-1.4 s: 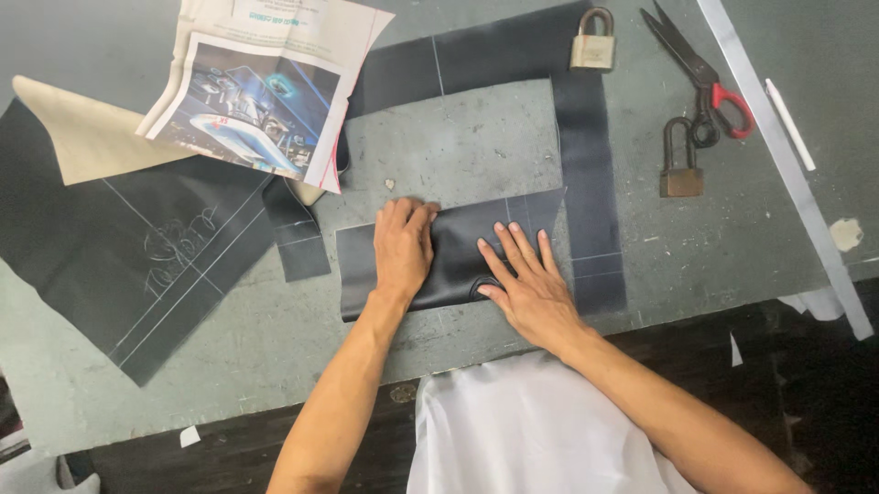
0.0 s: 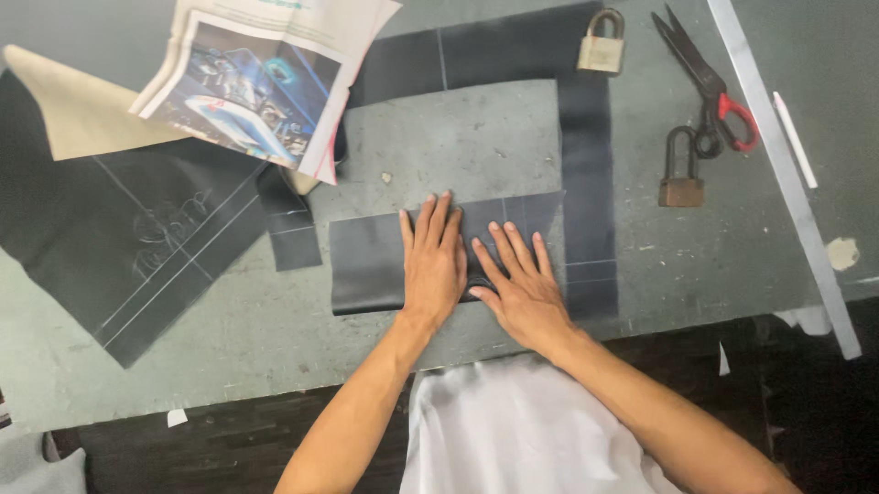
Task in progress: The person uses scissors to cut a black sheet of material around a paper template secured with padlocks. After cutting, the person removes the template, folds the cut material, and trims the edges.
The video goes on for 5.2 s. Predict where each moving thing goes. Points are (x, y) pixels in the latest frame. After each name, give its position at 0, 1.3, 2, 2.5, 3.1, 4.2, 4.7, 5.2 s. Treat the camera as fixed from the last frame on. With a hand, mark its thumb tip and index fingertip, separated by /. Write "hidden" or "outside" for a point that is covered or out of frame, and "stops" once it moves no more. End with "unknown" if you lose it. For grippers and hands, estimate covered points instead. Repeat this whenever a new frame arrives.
black scissors with red handle: (710, 85) (742, 96) (550, 350) (530, 292) (533, 282) (532, 270) stops
black leather panel with chalk lines: (446, 255) (448, 244) (440, 253) (435, 260) (428, 253) stops
left hand: (462, 243)/(464, 210) (532, 234)/(560, 196) (524, 233)/(551, 196) (515, 237)/(546, 201) (512, 237)/(544, 199) (510, 242)/(542, 205) stops
right hand: (474, 291)/(478, 242) (740, 167)/(750, 100) (551, 407)/(534, 387) (499, 332)/(497, 318) (492, 338)/(499, 324) (492, 329)/(501, 326) (483, 320)/(504, 334) (480, 316)/(502, 333)

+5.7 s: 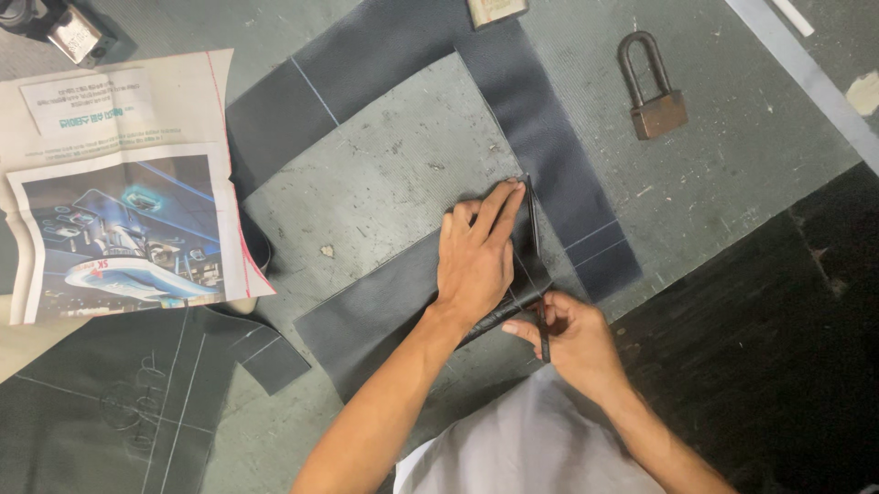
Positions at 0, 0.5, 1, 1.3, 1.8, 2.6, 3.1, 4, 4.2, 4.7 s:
black scissors with red handle: (536, 254) (537, 255) (536, 253) (537, 252) (537, 256) (536, 263) (534, 258) (535, 258) (543, 253) (620, 272)
left hand: (503, 240)/(517, 186) (501, 239)/(517, 187) (502, 243)/(517, 188) (502, 245)/(517, 189) (501, 245)/(517, 191) (501, 246)/(516, 194) (500, 248)/(515, 194) (501, 245)/(516, 193) (506, 240)/(518, 188) (529, 225)/(525, 191)
right hand: (509, 327)/(541, 331) (510, 326)/(541, 332) (509, 325)/(547, 332) (509, 324)/(549, 331) (507, 326)/(548, 333) (511, 340)/(533, 336) (508, 331)/(539, 336) (506, 326)/(538, 331) (513, 313)/(547, 322) (589, 298)/(605, 280)

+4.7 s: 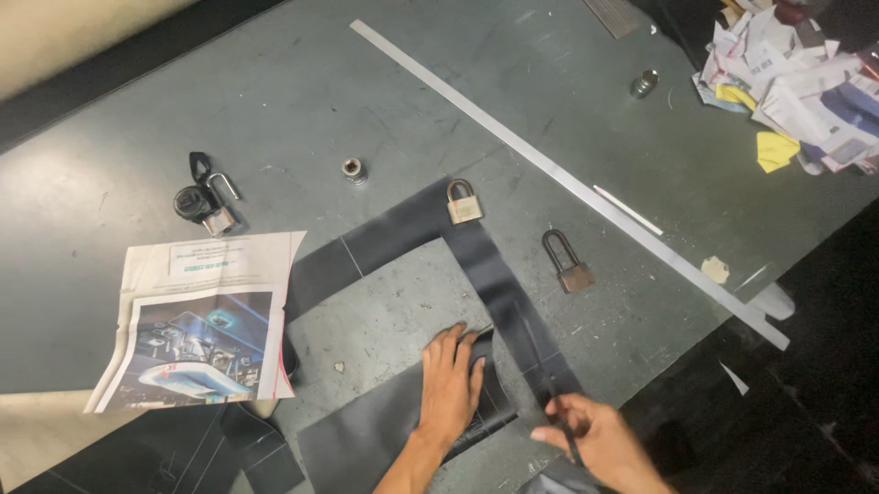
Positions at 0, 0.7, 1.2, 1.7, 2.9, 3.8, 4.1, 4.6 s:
black scissors with red handle: (560, 412) (673, 283) (656, 278) (660, 274) (601, 320) (564, 373) (592, 356) (594, 353)
black leather panel with chalk lines: (401, 419) (463, 449) outside (414, 462) (429, 486) (477, 493) (508, 473) (511, 456)
left hand: (479, 362)/(473, 334) (485, 447)/(484, 446) outside (451, 386)/(429, 372) (472, 427)/(463, 421) outside (428, 476)/(407, 458) (438, 469)/(425, 459)
right hand: (537, 434)/(552, 421) (669, 334)/(699, 308) (673, 329)/(687, 292) (662, 281)/(677, 242) (570, 323)/(567, 317) (511, 416)/(505, 397) (532, 382)/(536, 375) (543, 362)/(551, 368)

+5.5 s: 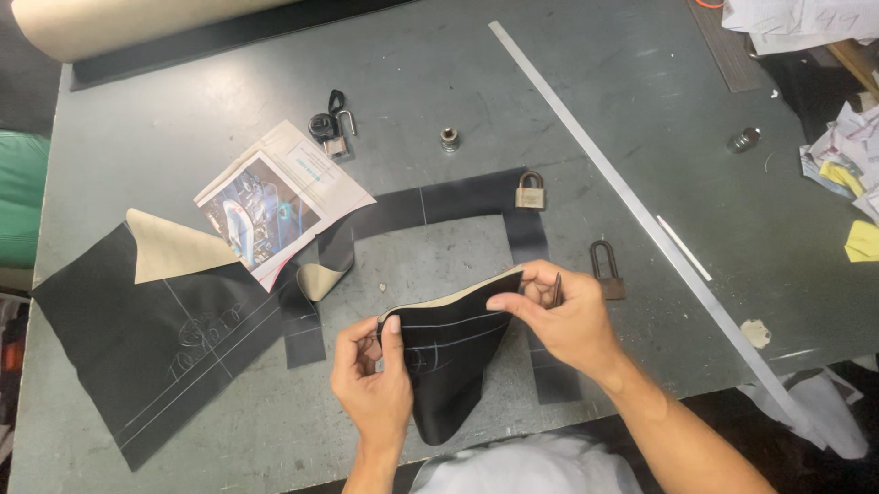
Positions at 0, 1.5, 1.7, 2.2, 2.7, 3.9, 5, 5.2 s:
black scissors with red handle: (556, 292) (572, 290) (571, 291) (541, 352) (541, 361) (533, 375) (573, 353) (655, 325)
black leather panel with chalk lines: (450, 350) (453, 338) (455, 333) (433, 378) (434, 379) (452, 380) (467, 378) (515, 359)
left hand: (393, 326)/(382, 322) (413, 324)/(408, 312) (431, 328)/(426, 316) (467, 359)/(467, 346) (473, 364)/(471, 350) (480, 369)/(477, 356) (453, 397)/(444, 357) (421, 380)/(414, 357)
right hand: (498, 299)/(503, 286) (524, 274)/(528, 273) (529, 279)/(526, 283) (515, 345)/(520, 350) (507, 357)/(511, 366) (503, 355)/(516, 381) (537, 369)/(537, 352) (610, 336)/(611, 320)

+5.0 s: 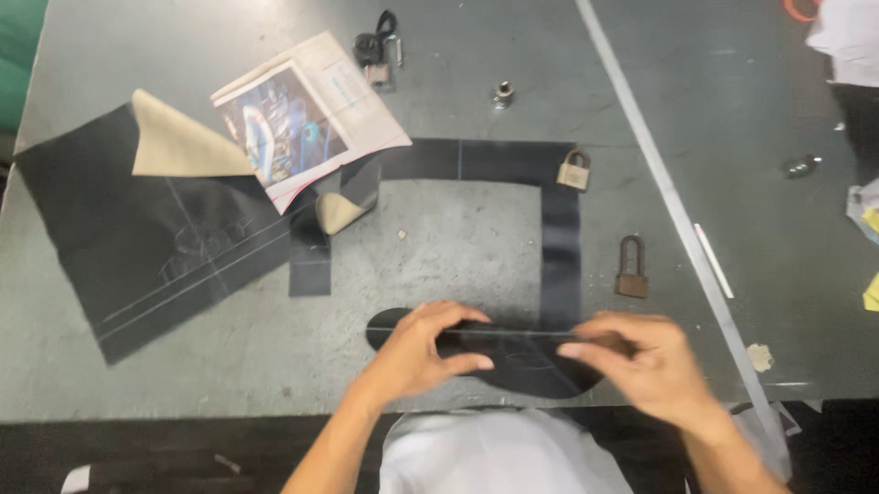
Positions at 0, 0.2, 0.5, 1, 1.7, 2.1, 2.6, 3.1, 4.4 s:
black scissors with red handle: (618, 346) (707, 334) (720, 344) (682, 355) (663, 361) (665, 367) (666, 367) (688, 367) (653, 320)
black leather panel with chalk lines: (501, 350) (550, 340) (553, 316) (553, 322) (538, 321) (544, 323) (549, 320) (555, 310) (546, 321)
left hand: (486, 365)/(482, 324) (448, 342)/(443, 319) (451, 311)/(449, 298) (468, 278)/(471, 263) (470, 272)/(473, 261) (476, 271)/(477, 260) (476, 270)/(472, 258) (456, 268)/(455, 257) (564, 303)/(552, 267)
right hand: (576, 354)/(578, 337) (654, 337)/(658, 322) (687, 332)/(687, 328) (656, 341)/(667, 350) (636, 345)/(647, 350) (638, 349)/(646, 353) (641, 349)/(651, 352) (657, 350)/(672, 357) (595, 306)/(596, 281)

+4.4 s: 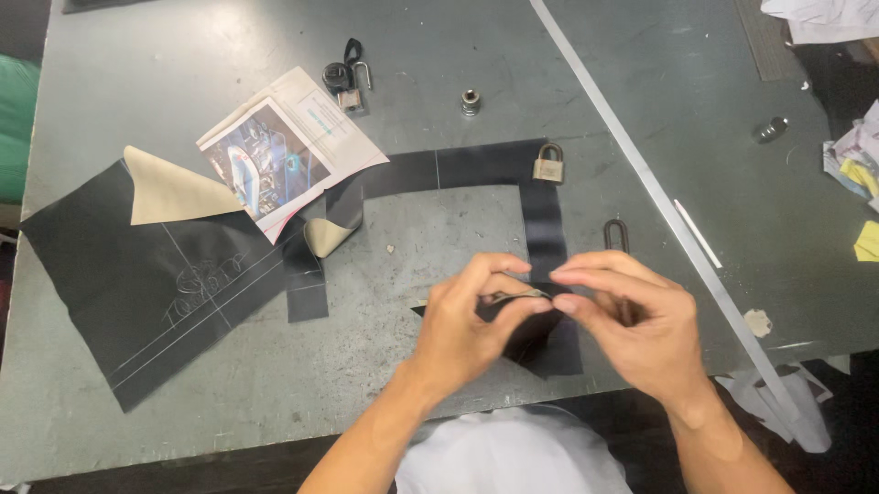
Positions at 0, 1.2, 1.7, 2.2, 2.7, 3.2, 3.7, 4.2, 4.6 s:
black scissors with red handle: (625, 310) (683, 259) (679, 280) (644, 263) (634, 250) (654, 255) (656, 264) (661, 268) (644, 274)
black leather panel with chalk lines: (522, 322) (506, 279) (518, 286) (500, 270) (507, 278) (514, 269) (518, 283) (510, 282) (508, 301)
left hand: (536, 303)/(520, 270) (472, 270)/(462, 245) (472, 264)/(462, 244) (446, 251)/(435, 227) (452, 250)/(440, 230) (471, 258)/(462, 235) (456, 245)/(448, 227) (456, 252)/(448, 235) (455, 268)/(455, 239)
right hand: (568, 303)/(566, 279) (622, 239)/(622, 236) (617, 262)/(618, 246) (584, 255)/(592, 234) (583, 249)/(583, 228) (601, 248)/(599, 232) (592, 256)/(599, 242) (600, 254)/(606, 245) (581, 280)/(585, 273)

